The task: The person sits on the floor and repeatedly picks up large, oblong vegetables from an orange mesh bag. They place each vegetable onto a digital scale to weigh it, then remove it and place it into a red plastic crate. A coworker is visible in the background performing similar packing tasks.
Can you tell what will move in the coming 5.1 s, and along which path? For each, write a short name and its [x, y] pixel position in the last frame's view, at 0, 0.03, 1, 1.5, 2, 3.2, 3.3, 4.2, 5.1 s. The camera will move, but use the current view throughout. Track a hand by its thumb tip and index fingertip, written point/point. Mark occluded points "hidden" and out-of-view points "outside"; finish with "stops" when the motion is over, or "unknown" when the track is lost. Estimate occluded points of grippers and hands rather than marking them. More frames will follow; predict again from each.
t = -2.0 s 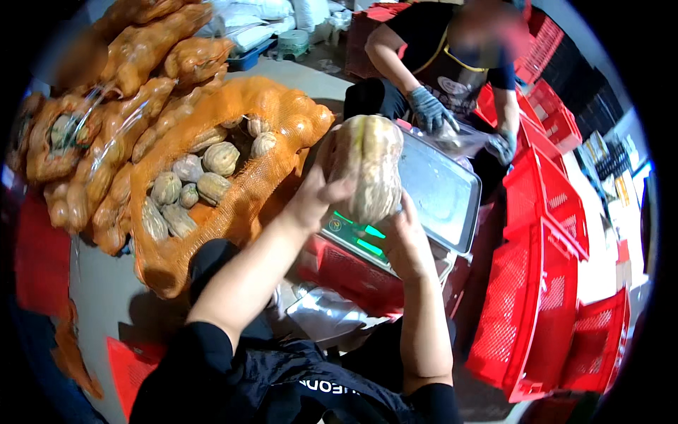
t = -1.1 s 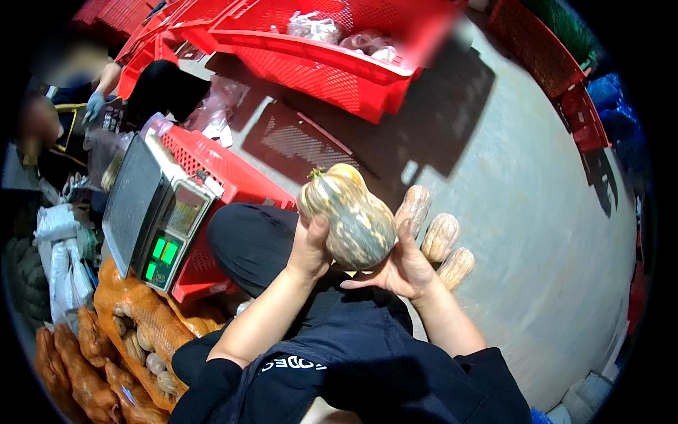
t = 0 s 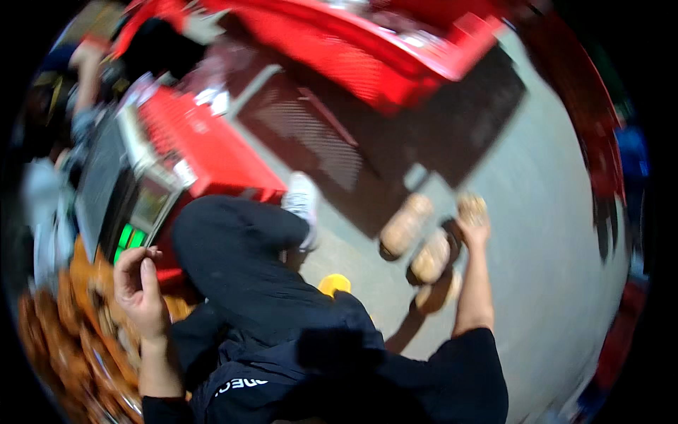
long ribbed pale squash: hidden hidden [138, 320] [124, 319] [87, 344] [82, 215] [82, 215] [79, 176] [59, 190]
left hand: [153, 267]/[151, 255] [135, 275]/[133, 266] [139, 330]/[128, 319] [137, 329]/[114, 324] [93, 367]/[82, 320] [95, 295]/[97, 286] [92, 289]/[95, 278] [69, 211]/[62, 195] [32, 228]/[39, 203]
right hand: [457, 216]/[466, 205] [459, 213]/[463, 200] [420, 158]/[418, 147] [277, 118]/[279, 120] [96, 308]/[111, 316] [148, 92]/[152, 81] [135, 120]/[141, 113] [98, 109]/[100, 108] [83, 123]/[82, 139]

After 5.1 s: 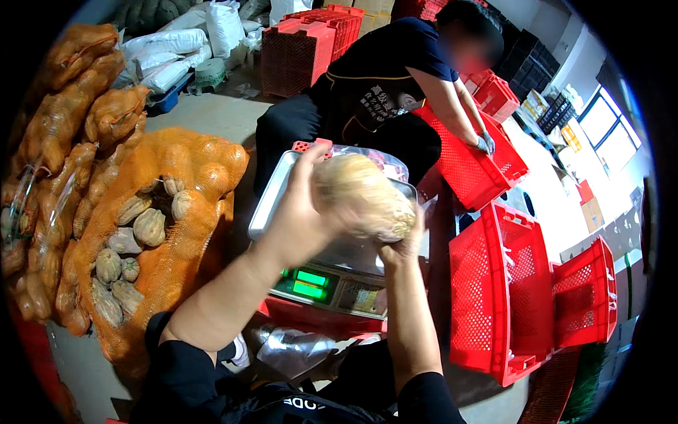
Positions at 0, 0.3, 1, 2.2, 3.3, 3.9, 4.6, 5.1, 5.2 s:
left hand: [358, 204]/[338, 157] [326, 230]/[322, 174] [322, 230]/[320, 165] [141, 304]/[149, 290] [125, 272]/[115, 242] [108, 264]/[99, 239] [113, 282]/[115, 255] [110, 290]/[102, 260] [113, 291]/[105, 262]
right hand: [420, 199]/[391, 185] [423, 196]/[398, 189] [380, 238]/[399, 187] [196, 297]/[185, 281] [274, 346]/[273, 336] [288, 359]/[289, 353] [275, 361]/[275, 353] [270, 361]/[269, 352] [246, 347]/[244, 339]

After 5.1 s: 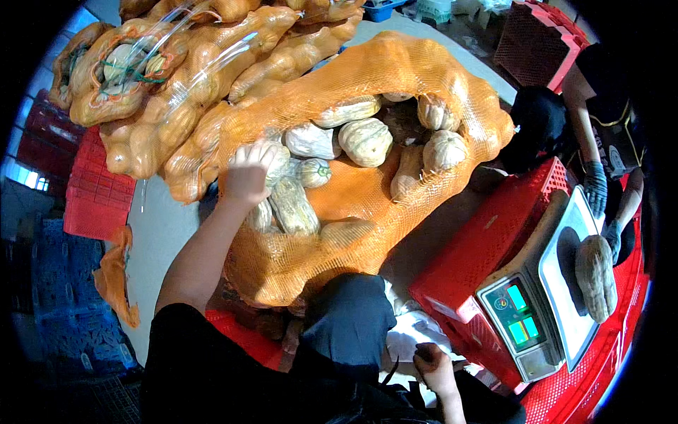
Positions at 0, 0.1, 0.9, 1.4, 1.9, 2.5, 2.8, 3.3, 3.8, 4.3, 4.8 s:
thick grooved green-beige squash: [269, 161] [269, 161] [298, 172] [428, 225] [478, 343] [461, 368] [456, 372] [454, 360] [460, 367] [483, 382] [477, 379]
left hand: [266, 186]/[274, 147] [268, 187]/[277, 150] [265, 181]/[278, 168] [324, 273]/[329, 286] [386, 382]/[395, 384] [459, 348]/[506, 352] [461, 356]/[511, 357] [464, 348]/[499, 344] [431, 349]/[488, 333] [452, 419]/[476, 334] outside/[483, 334]
right hand: [416, 358]/[420, 347] [416, 342]/[419, 332] [311, 151]/[312, 154] [502, 259]/[441, 222] [536, 389]/[510, 329] outside/[519, 407] outside/[460, 422] outside/[486, 419] [507, 398]/[505, 375] [466, 416]/[515, 385] [512, 397]/[479, 368]

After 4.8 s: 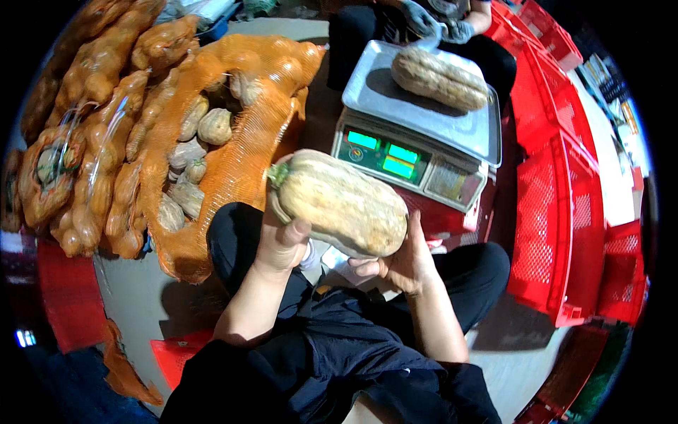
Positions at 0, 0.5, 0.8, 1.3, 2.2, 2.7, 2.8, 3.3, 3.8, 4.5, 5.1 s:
thick grooved green-beige squash: [340, 204] [347, 209] [353, 228] [392, 226] [360, 208] [355, 206] [365, 209] [435, 138] [436, 97] stops
left hand: [304, 223]/[298, 163] [308, 234]/[303, 173] [285, 236]/[310, 188] [345, 239]/[340, 179] [315, 200]/[346, 183] [301, 220]/[331, 162] [310, 218]/[332, 171] [402, 158]/[379, 101] [392, 110]/[385, 76] [384, 276]/[387, 286] [393, 225]/[399, 231]
right hand: [421, 210]/[366, 210] [389, 242]/[393, 198] [378, 273]/[423, 199] [418, 284]/[449, 203] [392, 286]/[420, 236] [421, 242]/[385, 209] [407, 262]/[401, 206] [458, 192]/[481, 127] [463, 137]/[474, 83] [384, 285]/[379, 271] [470, 191]/[459, 199]

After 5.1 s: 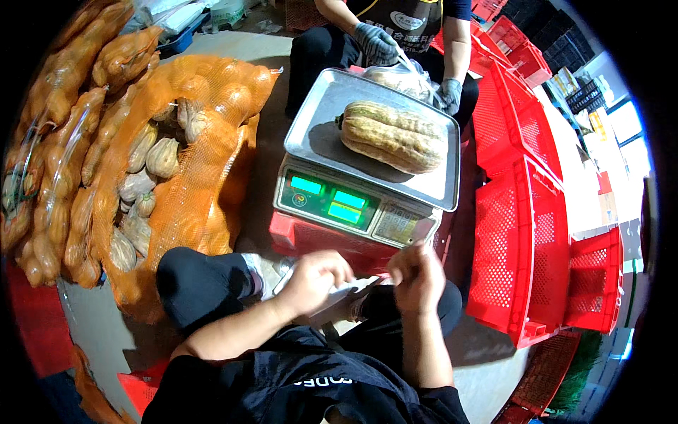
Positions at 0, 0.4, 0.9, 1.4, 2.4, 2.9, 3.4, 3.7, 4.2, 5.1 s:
thick grooved green-beige squash: [393, 137] [393, 137] [410, 131] [403, 128] [422, 134] [422, 138] [414, 138] [419, 135] [404, 122] [403, 119]
left hand: [339, 279]/[344, 286] [326, 103]/[323, 113] [350, 83]/[363, 85] [397, 126]/[371, 71] [353, 156]/[340, 103] [357, 152]/[351, 112] [336, 133]/[348, 118] [349, 127]/[358, 115] [385, 117]/[367, 93] [172, 273]/[159, 258]
right hand: [422, 243]/[410, 252] [460, 143]/[443, 151] [475, 147]/[461, 134] [447, 134]/[411, 126] [444, 196]/[467, 116] [471, 152]/[465, 129] [477, 151]/[466, 132] [478, 149]/[467, 129] [429, 136]/[441, 118] [166, 184]/[160, 170]

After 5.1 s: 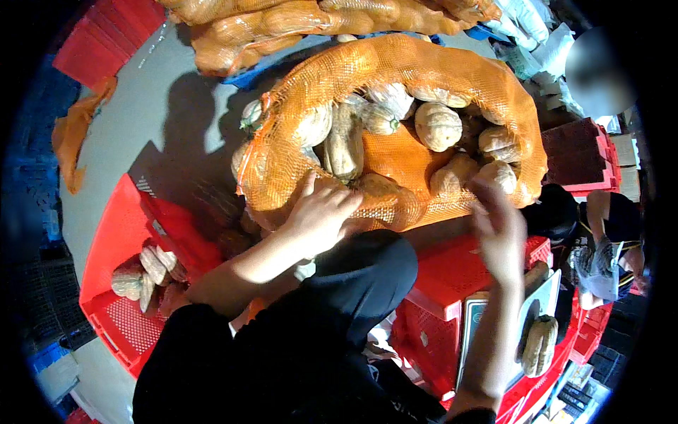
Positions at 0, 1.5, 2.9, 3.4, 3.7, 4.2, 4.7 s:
smooth tan squash: [453, 176] [462, 344] [434, 374] [453, 414] outside outside [253, 405]
left hand: [348, 220]/[357, 194] [442, 368]/[459, 330] outside/[471, 387] outside/[469, 402] outside outside outside
right hand: [483, 210]/[488, 189] [481, 388]/[485, 339] [450, 357]/[442, 322] outside/[463, 412] outside outside [253, 407]/[254, 401]

